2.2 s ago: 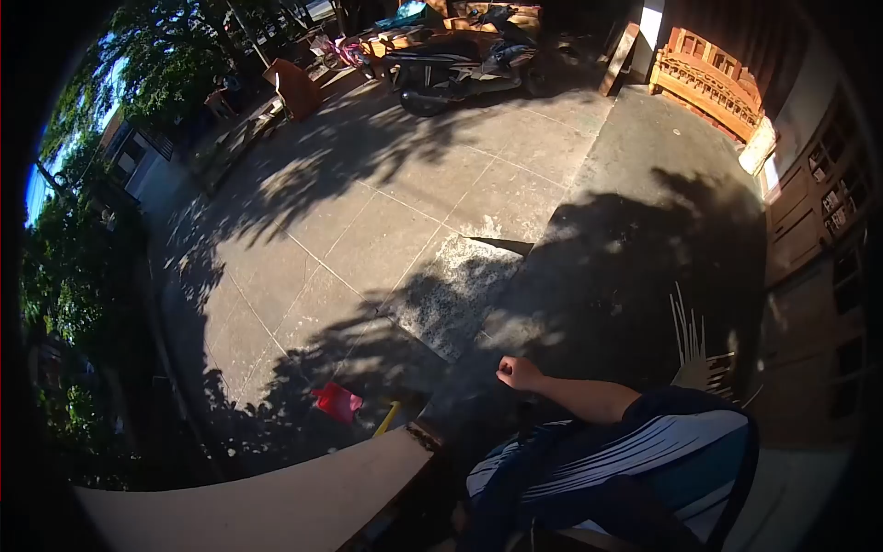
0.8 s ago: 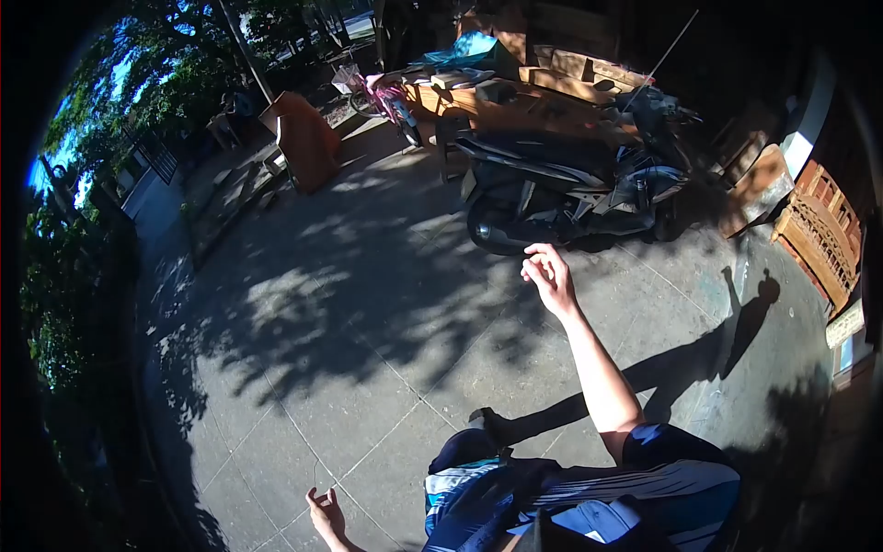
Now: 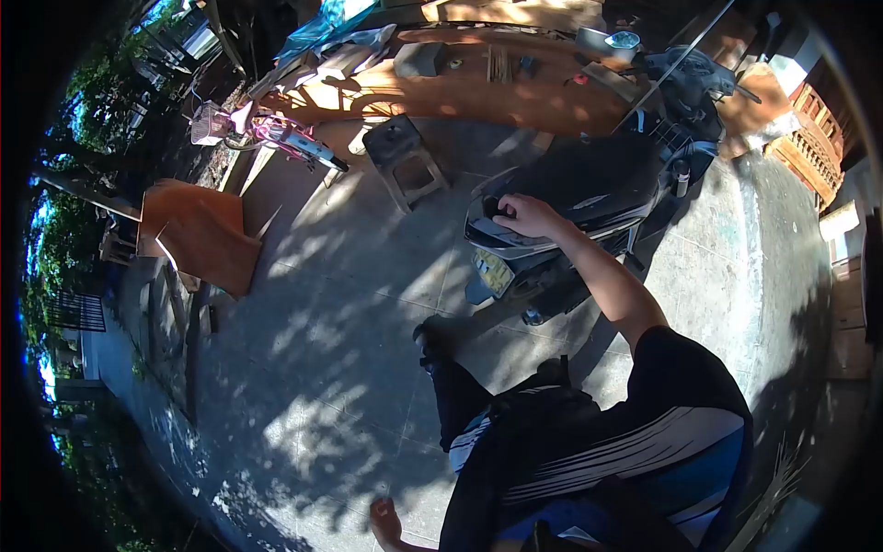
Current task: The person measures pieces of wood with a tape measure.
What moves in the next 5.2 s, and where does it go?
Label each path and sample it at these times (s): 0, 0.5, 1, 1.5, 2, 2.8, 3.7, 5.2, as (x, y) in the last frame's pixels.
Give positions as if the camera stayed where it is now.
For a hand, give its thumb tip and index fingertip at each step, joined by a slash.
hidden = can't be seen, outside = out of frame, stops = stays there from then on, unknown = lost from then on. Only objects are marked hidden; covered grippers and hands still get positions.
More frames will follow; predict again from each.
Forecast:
large cracked wooden block: (419, 59) (419, 59) (419, 59) (419, 59) (422, 57) (405, 48) (472, 37) (420, 82)
weathered flat wooden board: (610, 80) (610, 80) (610, 80) (610, 80) (610, 80) (610, 80) (612, 83) (487, 17)
left hand: (387, 500)/(378, 498) (260, 227)/(257, 223) (323, 139)/(319, 144) (365, 74)/(358, 84) (406, 68)/(414, 82) (392, 29)/(373, 44) (476, 33)/(462, 13) (437, 67)/(395, 71)
right hand: (497, 219)/(504, 208) (479, 211)/(490, 216) (479, 115)/(489, 119) (457, 63)/(467, 68) (432, 35)/(443, 39) (457, 29)/(462, 43) (625, 95)/(628, 109) outside

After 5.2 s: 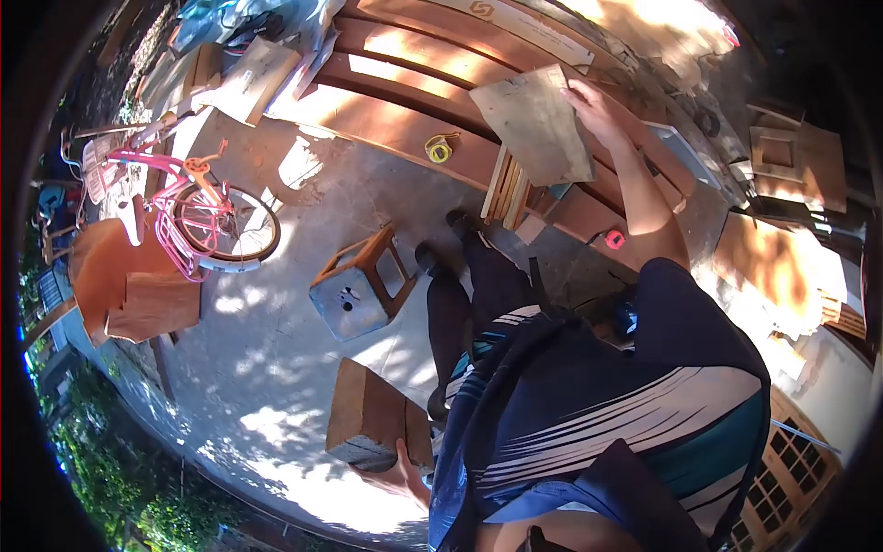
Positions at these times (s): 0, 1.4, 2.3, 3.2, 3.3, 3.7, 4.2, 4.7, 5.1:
large cracked wooden block: (375, 418) (352, 441) (401, 314) (377, 355) (360, 366) (297, 502) (302, 541) outside outside
weathered flat wooden board: (534, 126) (527, 255) (518, 239) (541, 267) (543, 269) (514, 278) (363, 356) (241, 409) (260, 474)
pair of thin wooden sticks: (521, 201) (521, 201) (530, 174) (550, 185) (543, 182) (448, 206) (278, 348) (221, 431) (264, 493)
left hand: (399, 442)/(350, 461) (370, 456)/(320, 457) (391, 390)/(323, 365) (390, 418)/(322, 411) (390, 422)/(322, 421) (369, 475)/(319, 481) (340, 503)/(314, 512) (329, 526)/(338, 538) (365, 534)/(382, 545)
right hand: (561, 92)/(557, 86) (503, 218)/(501, 233) (505, 207)/(509, 219) (519, 224)/(520, 227) (516, 227)/(517, 231) (448, 266)/(457, 256) (314, 379)/(321, 361) (243, 432)/(244, 427) (273, 485)/(271, 481)

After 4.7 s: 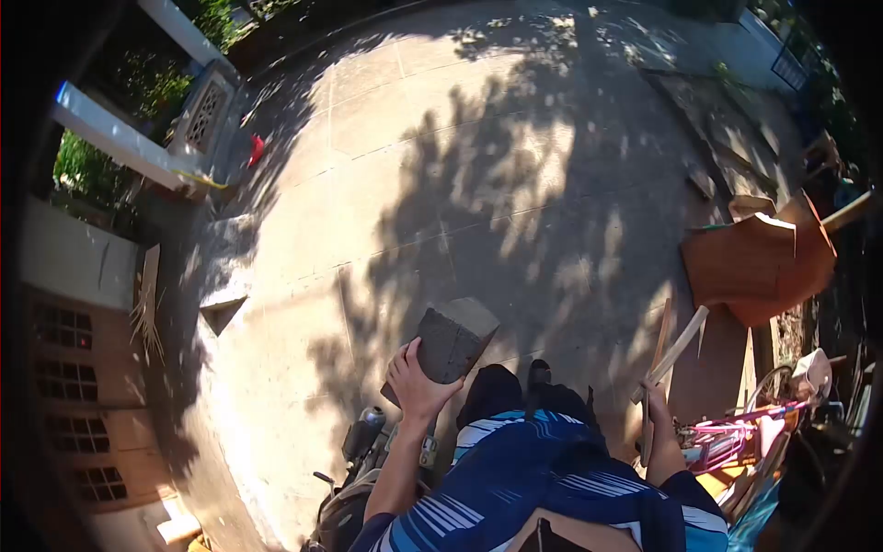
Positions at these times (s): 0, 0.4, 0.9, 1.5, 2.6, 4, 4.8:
large cracked wooden block: (447, 345) (344, 286) (253, 291) (188, 267) (107, 252) (122, 170) (155, 108)
weathered flat wooden board: (646, 433) (604, 278) (385, 191) (254, 155) (144, 192) (138, 172) (167, 129)
pair of thin wooden sticks: (672, 348) (563, 189) (403, 130) (213, 162) (130, 195) (141, 142) (175, 102)
left hand: (459, 377)/(416, 340) (365, 306)/(321, 300) (268, 288)/(243, 310) (189, 255)/(186, 279) (108, 251)/(102, 259) (119, 176)/(118, 171) (151, 114)/(150, 108)
right hand: (641, 379)/(640, 384) (558, 236)/(563, 240) (408, 146)/(413, 150) (222, 170)/(227, 166) (128, 203)/(132, 201) (135, 154)/(138, 155) (168, 111)/(170, 114)

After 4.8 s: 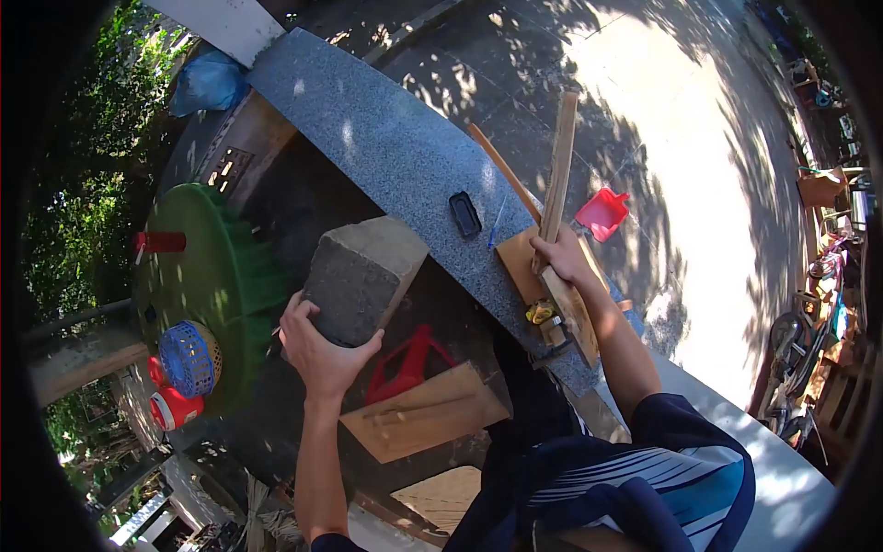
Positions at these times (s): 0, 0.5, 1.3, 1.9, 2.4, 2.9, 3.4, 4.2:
large cracked wooden block: (362, 279) (382, 207) (372, 329) (369, 361) (364, 407) (383, 426) (389, 418) (392, 410)
weathered flat wooden board: (577, 304) (539, 183) (472, 140) (400, 150) stops
pair of thin wooden sticks: (552, 179) (445, 110) (373, 118) (353, 120) (356, 128) stops
small pale wooden block: (555, 257) (555, 257) (555, 257) (555, 257) (556, 258) (556, 260) (447, 171) (409, 141)
left hand: (369, 330)/(314, 306) (385, 256)/(335, 231) (386, 383)/(327, 360) (372, 415)/(323, 407) (375, 453)/(330, 443) (388, 479)/(346, 469) (408, 480)/(353, 468) (408, 460)/(359, 454)
right hand: (533, 240)/(538, 245) (471, 162)/(480, 153) (402, 129)/(415, 116) (332, 153)/(347, 141) (403, 186)/(405, 172) (544, 293)/(569, 250) (440, 189)/(443, 145) (518, 285)/(538, 239)

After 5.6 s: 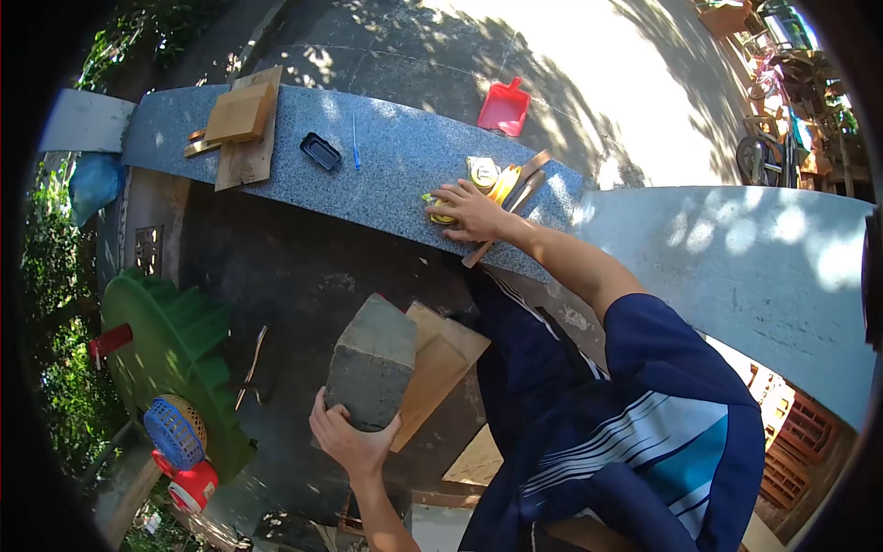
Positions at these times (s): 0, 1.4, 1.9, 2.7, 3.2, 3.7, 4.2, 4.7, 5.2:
large cracked wooden block: (371, 363) (400, 139) (367, 221) (383, 238) (387, 219) (399, 185) stops
yellow tape measure: (441, 211) (464, 220) (466, 216) (483, 212) stops
white and yellow tape measure: (483, 172) (483, 172) (491, 177) (508, 182) stops
left hand: (388, 412)/(347, 414) (396, 129)/(333, 97) (295, 242)/(293, 241) (336, 289)/(343, 274) (344, 275)/(358, 259) (359, 235)/(371, 224) (362, 222)/(362, 225) (397, 301)/(407, 284) (390, 506)/(376, 481)
right hand: (445, 236)/(426, 210) (471, 244)/(461, 200) (471, 240)/(462, 198) (478, 223)/(483, 190) (480, 226)/(492, 197) (483, 228)/(493, 198) (480, 229)/(491, 198) (469, 259)/(472, 244) (455, 395)/(452, 361)

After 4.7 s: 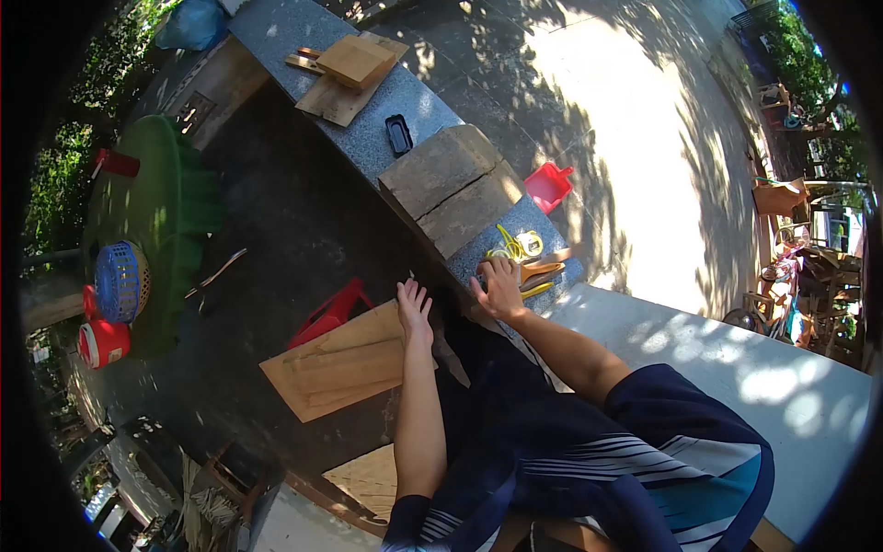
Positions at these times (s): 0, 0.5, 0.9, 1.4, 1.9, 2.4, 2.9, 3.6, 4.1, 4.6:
wide plywood board: (342, 362) (342, 362) (342, 362) (342, 362) (342, 362) (348, 360) (346, 362) (335, 392) (382, 340) (431, 237)
smooth light wooden plank: (350, 373) (350, 373) (350, 373) (346, 369) (355, 368) (350, 373) (358, 371) (353, 413) (400, 365) (443, 260)
small thin wood offcut: hidden hidden (292, 379) (292, 379) (293, 371) (299, 377) (298, 377) (262, 388) (273, 320) (371, 158)
left hand: (396, 283)/(407, 277) (297, 453)/(294, 424) (352, 498)/(334, 491) (307, 434)/(304, 430) (296, 375)/(286, 370) (277, 390)/(277, 387) (286, 381)/(280, 382) (239, 394)/(236, 385) (253, 314)/(249, 304) (354, 144)/(342, 140)
right hand: (472, 281)/(480, 271) (401, 386)/(411, 358) (429, 440)/(432, 416) (356, 388)/(333, 359) (361, 388)/(343, 357) (357, 383)/(330, 362) (389, 354)/(414, 332) (420, 428)/(452, 403) (489, 387)/(514, 370) (515, 314)/(530, 321)

